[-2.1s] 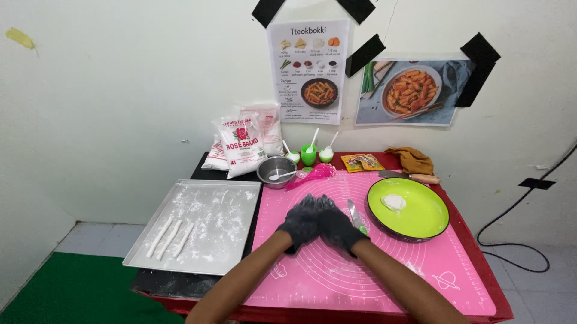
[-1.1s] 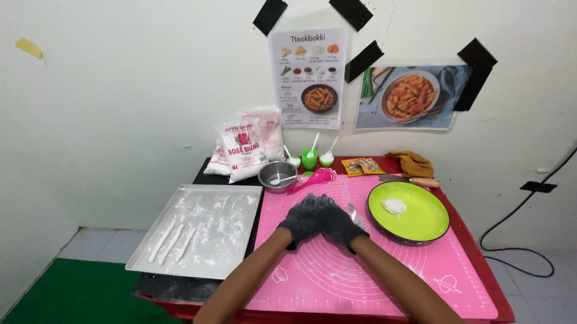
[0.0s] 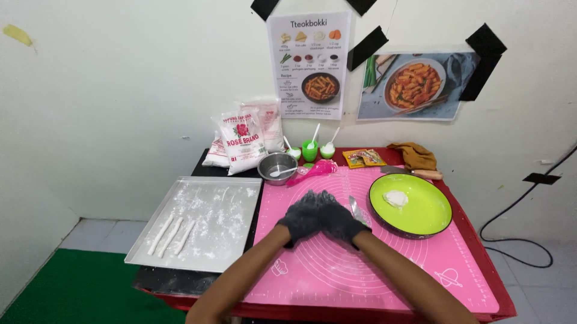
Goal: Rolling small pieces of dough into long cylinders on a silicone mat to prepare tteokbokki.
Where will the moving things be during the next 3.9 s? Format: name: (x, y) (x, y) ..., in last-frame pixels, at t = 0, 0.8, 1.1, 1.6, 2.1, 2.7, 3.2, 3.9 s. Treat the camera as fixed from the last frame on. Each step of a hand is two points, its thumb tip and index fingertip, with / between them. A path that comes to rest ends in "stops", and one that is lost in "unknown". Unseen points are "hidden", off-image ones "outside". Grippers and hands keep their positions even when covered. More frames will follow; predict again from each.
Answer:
left hand: (327, 230)/(331, 206) (311, 240)/(314, 219) (307, 244)/(311, 217) (318, 212)/(318, 195) (324, 218)/(326, 197) (315, 243)/(320, 217) (322, 234)/(324, 207) (323, 224)/(328, 205)
right hand: (315, 224)/(311, 208) (333, 240)/(324, 220) (349, 237)/(333, 211) (320, 213)/(318, 198) (315, 214)/(317, 205) (331, 241)/(328, 231) (319, 231)/(317, 209) (319, 221)/(317, 206)

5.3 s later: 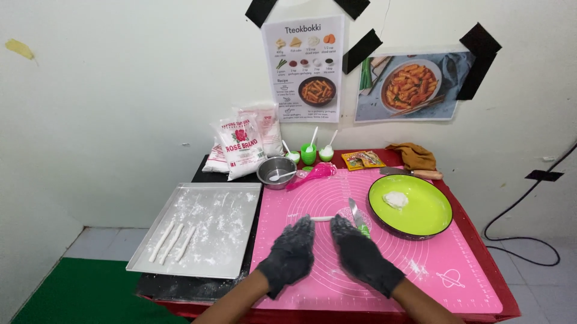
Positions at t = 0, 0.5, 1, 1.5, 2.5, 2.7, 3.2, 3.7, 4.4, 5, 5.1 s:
white dough cylinder: (320, 219) (317, 220) (313, 221) (311, 211) (324, 206) (323, 210) (321, 218) stops
left hand: (306, 250)/(313, 223) (318, 235)/(325, 219) (300, 210)/(303, 189) (307, 197)/(307, 188) (318, 209)/(317, 190) (325, 222)/(324, 200) (312, 240)/(316, 218) (309, 217)/(311, 201) (301, 217)/(306, 191) (306, 205)/(306, 196) (306, 206)/(307, 196)
right hand: (338, 240)/(334, 223) (327, 226)/(322, 213) (312, 235)/(317, 213) (307, 216)/(313, 194) (333, 215)/(330, 197) (317, 219)/(318, 205) (341, 235)/(327, 221) (338, 226)/(336, 218) (346, 236)/(331, 236) (344, 218)/(346, 217) (349, 216)/(344, 211)

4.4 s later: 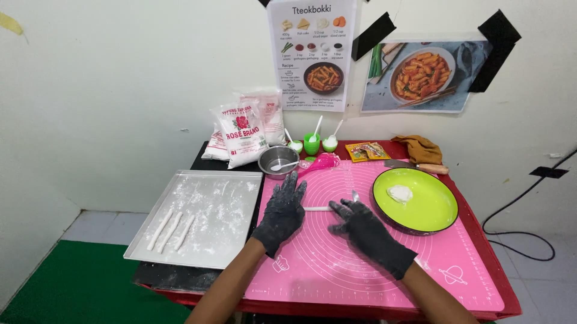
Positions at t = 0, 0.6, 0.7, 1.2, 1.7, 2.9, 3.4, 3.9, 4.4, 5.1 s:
green-handled knife: (356, 198) (356, 198) (356, 198) (356, 198) (356, 198) (356, 198) (363, 214) (355, 217) (343, 216) (342, 213)
left hand: (301, 208)/(306, 182) (305, 196)/(306, 187) (306, 197)/(307, 187) (316, 231)/(319, 205) (321, 206)/(324, 191) (312, 220)/(318, 203) (295, 199)/(297, 180) (302, 217)/(294, 196) (304, 226)/(294, 197) (303, 226)/(293, 198)
right hand: (346, 228)/(331, 228) (344, 210)/(346, 209) (349, 208)/(344, 203) (340, 226)/(333, 202) (327, 212)/(323, 202) (337, 220)/(330, 202) (364, 228)/(373, 226) (351, 236)/(359, 214) (338, 241)/(345, 213) (337, 240)/(344, 212)

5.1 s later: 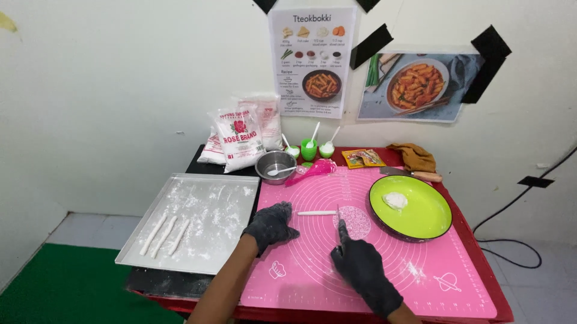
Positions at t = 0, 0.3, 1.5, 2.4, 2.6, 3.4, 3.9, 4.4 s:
white dough cylinder: (317, 212) (317, 212) (317, 212) (321, 214) (321, 218) (321, 230) (321, 239) (321, 238)
green-handled knife: (339, 222) (307, 224) (295, 226) (368, 224) stops
left hand: (299, 235)/(289, 205) (300, 236)/(290, 204) (301, 233)/(290, 205) (314, 230)/(315, 203) (318, 239)/(318, 212) (323, 247)/(327, 228) (317, 277)/(320, 255) (323, 245)/(324, 230)
right hand: (334, 249)/(341, 221) (302, 256)/(311, 257) (297, 253)/(302, 252) (337, 224)/(329, 208) (330, 231)/(323, 212) (320, 245)/(319, 229) (338, 268)/(333, 245) (323, 243)/(324, 240)

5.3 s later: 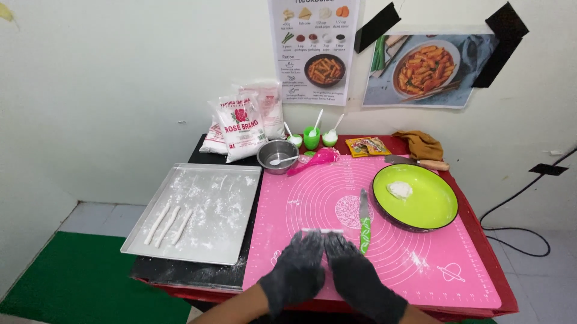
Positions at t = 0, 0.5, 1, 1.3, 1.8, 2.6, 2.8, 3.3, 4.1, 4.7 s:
left hand: (320, 260)/(327, 240) (324, 253)/(332, 230) (324, 235)/(330, 224) (323, 251)/(329, 232) (323, 246)/(327, 218) (322, 245)/(327, 219) (314, 220)/(319, 195) (326, 259)/(330, 237) (317, 228)/(316, 211) (314, 242)/(316, 223)
right hand: (333, 259)/(333, 245) (326, 247)/(320, 229) (332, 220)/(325, 200) (334, 252)/(327, 238) (332, 239)/(326, 229) (337, 241)/(326, 218) (344, 216)/(335, 198) (337, 260)/(331, 241) (337, 233)/(336, 223) (339, 244)/(331, 225)

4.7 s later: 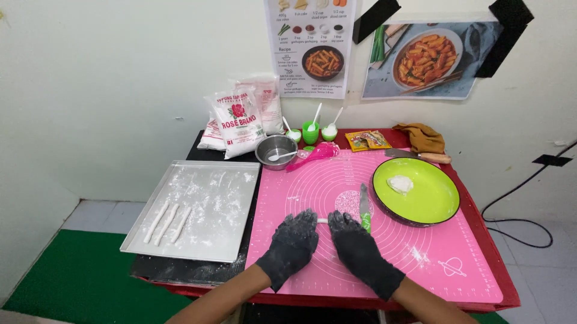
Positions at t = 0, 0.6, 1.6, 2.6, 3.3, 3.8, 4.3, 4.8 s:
white dough cylinder: (323, 221) (323, 232) (214, 202) (185, 178) (187, 181) (185, 179) (186, 177) hidden
left hand: (313, 234)/(315, 216) (314, 232)/(309, 232) (211, 209)/(203, 209) (183, 183)/(177, 183) (185, 189)/(182, 181) (176, 178)/(182, 178) (180, 176)/(182, 174) (194, 166)/(193, 159)
right hand: (338, 237)/(330, 218) (336, 237)/(334, 229) (224, 190)/(223, 191) (186, 173)/(191, 166) (188, 169)/(186, 164) (192, 173)/(192, 170) (193, 176)/(196, 173) (267, 161)/(261, 154)

